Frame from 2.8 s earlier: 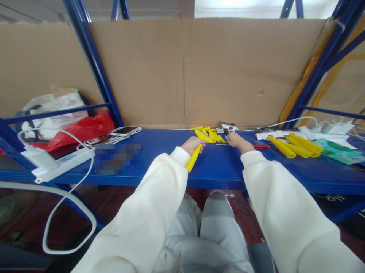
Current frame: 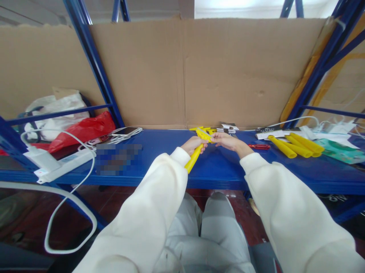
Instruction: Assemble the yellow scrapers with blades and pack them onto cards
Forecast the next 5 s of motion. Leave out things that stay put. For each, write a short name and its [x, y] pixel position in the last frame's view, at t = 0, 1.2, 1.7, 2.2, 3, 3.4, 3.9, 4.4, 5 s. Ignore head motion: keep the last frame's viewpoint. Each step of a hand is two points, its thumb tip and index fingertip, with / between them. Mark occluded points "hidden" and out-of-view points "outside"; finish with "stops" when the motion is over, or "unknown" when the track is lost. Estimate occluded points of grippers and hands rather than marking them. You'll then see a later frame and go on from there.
yellow scraper: [197, 152] [191, 147] [184, 148] stops
red-handled screwdriver: [250, 147] [250, 147] [247, 146] [240, 144] [226, 140] [227, 140] [227, 140] [228, 140] [225, 139]
left hand: [208, 142]/[208, 141] [198, 137]/[197, 135] [190, 140]/[190, 139] [191, 142]/[191, 141] [194, 143]/[194, 142] [195, 143]/[194, 142] [194, 142]/[194, 142] [193, 141]/[193, 139] [192, 143]/[192, 143]
right hand: [208, 141]/[210, 140] [232, 139]/[229, 137] [251, 146]/[249, 143] unknown

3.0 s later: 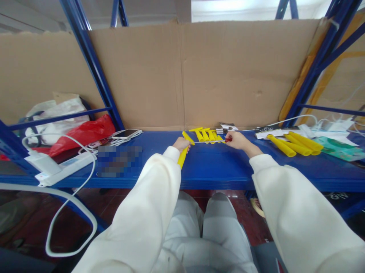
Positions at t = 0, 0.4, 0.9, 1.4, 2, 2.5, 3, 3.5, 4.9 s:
right hand: [227, 143]/[225, 141] [227, 142]/[225, 141] [228, 142]/[226, 140] [229, 142]/[227, 140] [226, 138]/[223, 138] [222, 140]/[222, 138] [220, 142]/[222, 141] stops

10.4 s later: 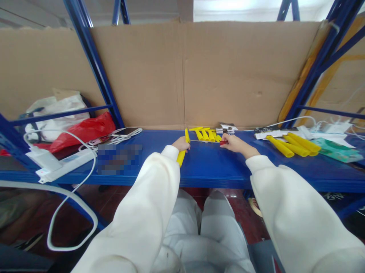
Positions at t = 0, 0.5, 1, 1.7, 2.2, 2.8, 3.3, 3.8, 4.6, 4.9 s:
yellow scraper: [184, 149] [184, 149] [183, 149] [184, 149] [184, 146] [203, 137] [203, 138] [205, 139] [201, 137] [201, 136]
red-handled screwdriver: [221, 142] [221, 141] [222, 141] [226, 142] [230, 143] stops
left hand: [188, 148]/[191, 147] [188, 148]/[192, 147] [188, 148]/[192, 147] [188, 148]/[192, 147] [191, 138]/[188, 129] [200, 144]/[206, 139] [202, 145]/[207, 140] [201, 145]/[208, 140] [199, 143]/[206, 138] [199, 143]/[206, 139]
right hand: [220, 145]/[221, 143] [220, 144]/[221, 144] [220, 144]/[220, 145] [226, 145]/[225, 144] [229, 141]/[228, 142] stops

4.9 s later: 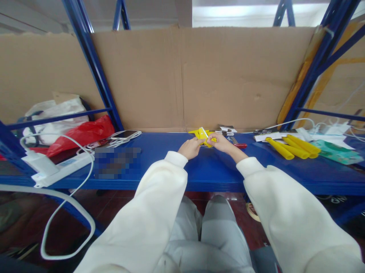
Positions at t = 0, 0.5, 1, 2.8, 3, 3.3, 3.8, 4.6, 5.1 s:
yellow scraper: [201, 139] [202, 140] [202, 139] [190, 146] [190, 148] [190, 147] [190, 147] [191, 146] [196, 149]
left hand: [198, 145]/[205, 141] [199, 147]/[206, 144] [199, 146]/[205, 142] [195, 145]/[188, 132] [194, 145]/[189, 134] [196, 145]/[189, 133] [196, 145]/[189, 132] [198, 142]/[193, 129] [204, 147]/[203, 135]

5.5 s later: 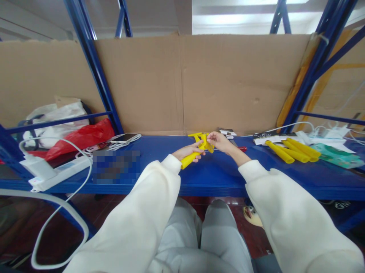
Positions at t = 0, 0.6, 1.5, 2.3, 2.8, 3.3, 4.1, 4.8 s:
yellow scraper: [196, 154] [195, 154] [195, 153] [195, 154] [195, 152] [186, 148] [187, 151] [187, 151]
red-handled screwdriver: [241, 149] [241, 149] [241, 149] [241, 149] [241, 149] [228, 149] [226, 150] [225, 143]
left hand: [204, 152]/[205, 140] [204, 152]/[204, 139] [204, 151]/[205, 138] [205, 152]/[205, 138] [204, 150]/[204, 136] [193, 144]/[188, 133] [194, 148]/[188, 136] [192, 150]/[189, 137]
right hand: [205, 140]/[208, 139] [203, 138]/[208, 138] [203, 137]/[204, 139] [204, 137]/[205, 142] [207, 135]/[207, 139] [226, 148]/[227, 149] [224, 152]/[227, 151] [223, 146]/[225, 145]

